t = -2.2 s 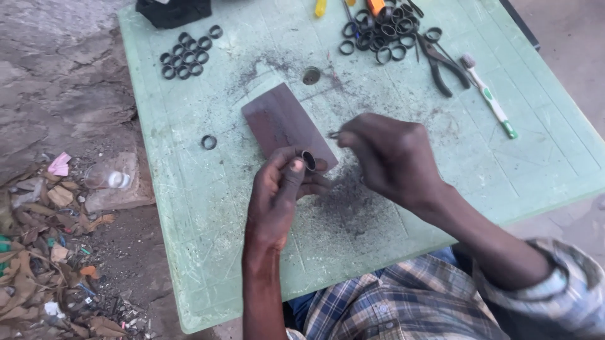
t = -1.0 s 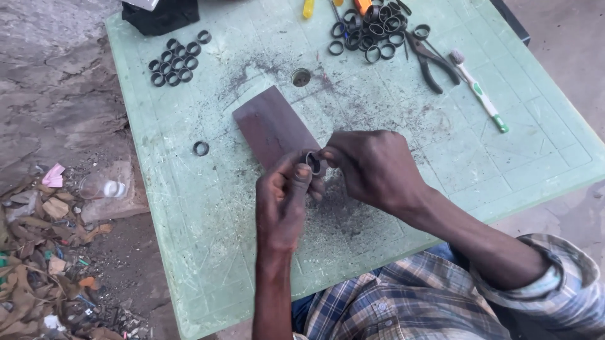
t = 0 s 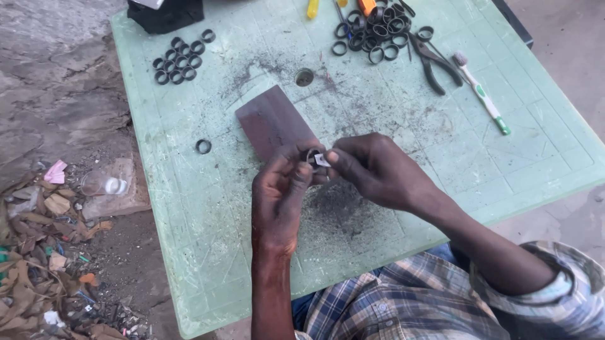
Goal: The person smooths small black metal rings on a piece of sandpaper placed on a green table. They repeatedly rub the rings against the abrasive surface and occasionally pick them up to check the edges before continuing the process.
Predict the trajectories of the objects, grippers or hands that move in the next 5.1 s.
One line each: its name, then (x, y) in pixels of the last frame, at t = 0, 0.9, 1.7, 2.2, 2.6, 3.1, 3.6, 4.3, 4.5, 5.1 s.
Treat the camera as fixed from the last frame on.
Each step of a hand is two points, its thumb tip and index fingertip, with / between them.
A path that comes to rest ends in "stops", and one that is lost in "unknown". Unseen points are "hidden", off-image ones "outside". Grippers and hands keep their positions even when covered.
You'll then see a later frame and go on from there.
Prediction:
small black ring: (314, 159) (304, 161) (313, 158) (305, 159) (306, 163) (298, 161) (315, 165) (306, 164) (304, 165) (300, 166)
thin metal blade: (322, 161) (315, 167) (320, 164) (316, 165) (312, 160) (303, 155) (324, 101) (324, 148) (317, 163) (312, 165)
left hand: (305, 162)/(315, 146) (297, 166)/(301, 147) (314, 170)/(308, 141) (300, 167)/(308, 152) (293, 168)/(306, 156) (274, 158)/(310, 158) (300, 166)/(320, 164) (304, 174)/(304, 148) (305, 172)/(305, 147) (305, 176)/(293, 149)
right hand: (329, 156)/(335, 186) (318, 155)/(333, 189) (327, 155)/(334, 186) (328, 154)/(337, 186) (317, 153)/(329, 174) (313, 148)/(329, 165) (326, 99)/(326, 117) (333, 152)/(335, 152) (325, 167)/(330, 166) (323, 169)/(321, 169)

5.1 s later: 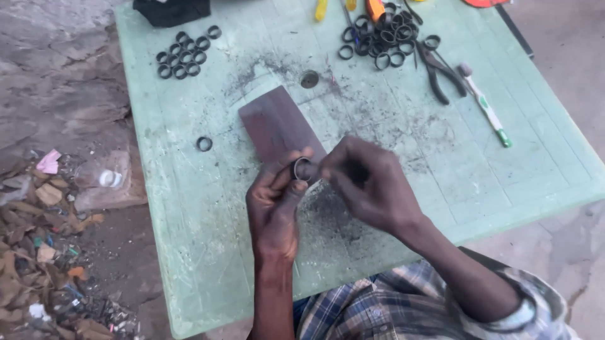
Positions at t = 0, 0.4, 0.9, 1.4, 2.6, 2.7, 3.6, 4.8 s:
small black ring: (303, 170) (305, 167) (336, 80) hidden hidden hidden hidden hidden
small black ring: (204, 144) (204, 144) (204, 144) (204, 144) (321, 160) hidden hidden hidden
thin metal blade: (317, 170) (342, 147) (414, 140) (412, 146) (429, 156) stops
sheet of sandpaper: (285, 133) (285, 133) (285, 133) (285, 133) (272, 152) (277, 148) (282, 144) (282, 144)
left hand: (308, 180)/(298, 153) (313, 178)/(296, 154) (337, 91)/(338, 65) (241, 68)/(240, 49) (276, 143)/(262, 127) (275, 131)/(255, 116) (278, 131)/(256, 110) (275, 132)/(260, 111)
right hand: (327, 175)/(325, 174) (358, 148)/(358, 161) (423, 142)/(426, 145) (424, 148)/(422, 144) (311, 166)/(307, 162) (311, 170)/(308, 167) (314, 173)/(304, 161) (299, 154)/(299, 150)

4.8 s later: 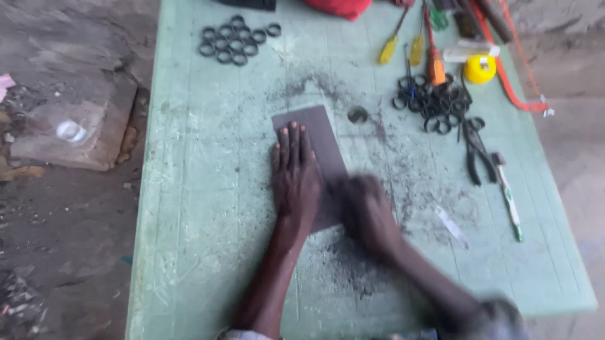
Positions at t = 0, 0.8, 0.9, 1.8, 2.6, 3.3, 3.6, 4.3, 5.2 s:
small black ring: hidden hidden hidden (340, 189) hidden hidden hidden hidden (335, 175)
left hand: (311, 155)/(303, 129) (309, 160)/(300, 129) (308, 161)/(299, 128) (319, 168)/(308, 140) (318, 170)/(305, 142) stops
right hand: (333, 188)/(331, 183) (306, 108)/(307, 108) (335, 141)/(329, 145) (340, 199)/(338, 187) (343, 190)/(338, 180) (302, 115)/(305, 108) (350, 226)/(348, 211) (341, 192)/(342, 183) (331, 186)/(332, 178)

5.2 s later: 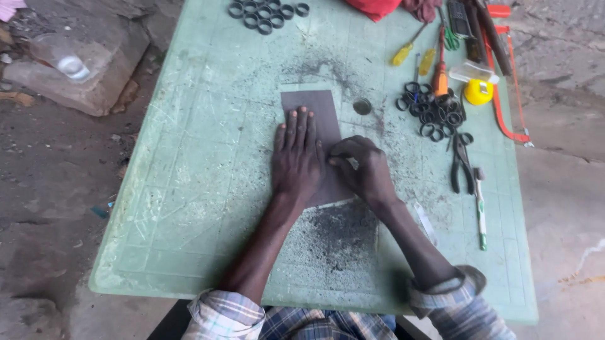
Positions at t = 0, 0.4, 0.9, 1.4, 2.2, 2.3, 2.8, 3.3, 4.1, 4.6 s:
small black ring: (333, 157) hidden hidden hidden hidden hidden hidden (345, 169) hidden hidden
sheet of sandpaper: (318, 148) (318, 148) (318, 148) (318, 148) (318, 148) (318, 148) (293, 119) (299, 146) (302, 157) (302, 157)
left hand: (319, 142)/(311, 112) (319, 144)/(312, 115) (317, 140)/(310, 111) (320, 140)/(306, 109) (319, 140)/(310, 111) (319, 139)/(311, 110) (314, 134)/(304, 106) (310, 150)/(315, 138) (305, 148)/(303, 131) (308, 153)/(304, 126)
right hand: (329, 158)/(332, 152) (335, 143)/(330, 137) (338, 189)/(340, 180) (341, 192)/(335, 182) (322, 120)/(323, 115) (314, 91)/(317, 90) (334, 131)/(337, 128) (338, 173)/(343, 163) (320, 171)/(318, 161) (327, 204)/(325, 202)

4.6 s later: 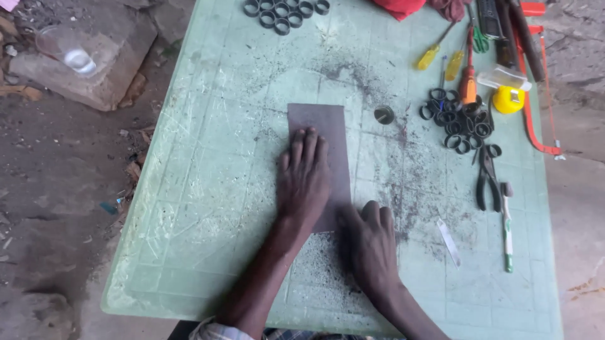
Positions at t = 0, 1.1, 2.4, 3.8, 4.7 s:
right hand: (348, 220)/(345, 217) (330, 187)/(328, 181) (339, 169)/(340, 158) (372, 216)/(361, 195) (329, 154)/(329, 152)

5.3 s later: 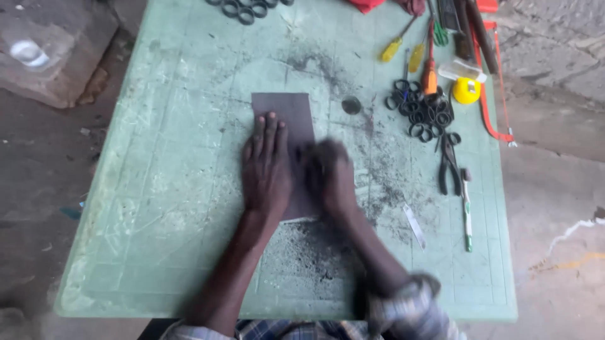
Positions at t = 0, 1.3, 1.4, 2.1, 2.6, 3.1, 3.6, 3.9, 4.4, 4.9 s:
small black ring: hidden (298, 167) (298, 167) hidden hidden hidden (308, 145) (305, 157) hidden hidden
right hand: (306, 158)/(305, 159) (315, 162)/(314, 155) (327, 160)/(323, 151) (306, 115)/(305, 115) (319, 154)/(319, 153) (325, 172)/(319, 170) (315, 133)/(306, 136) (300, 162)/(306, 158) (293, 94)/(293, 95) (301, 97)/(303, 98)

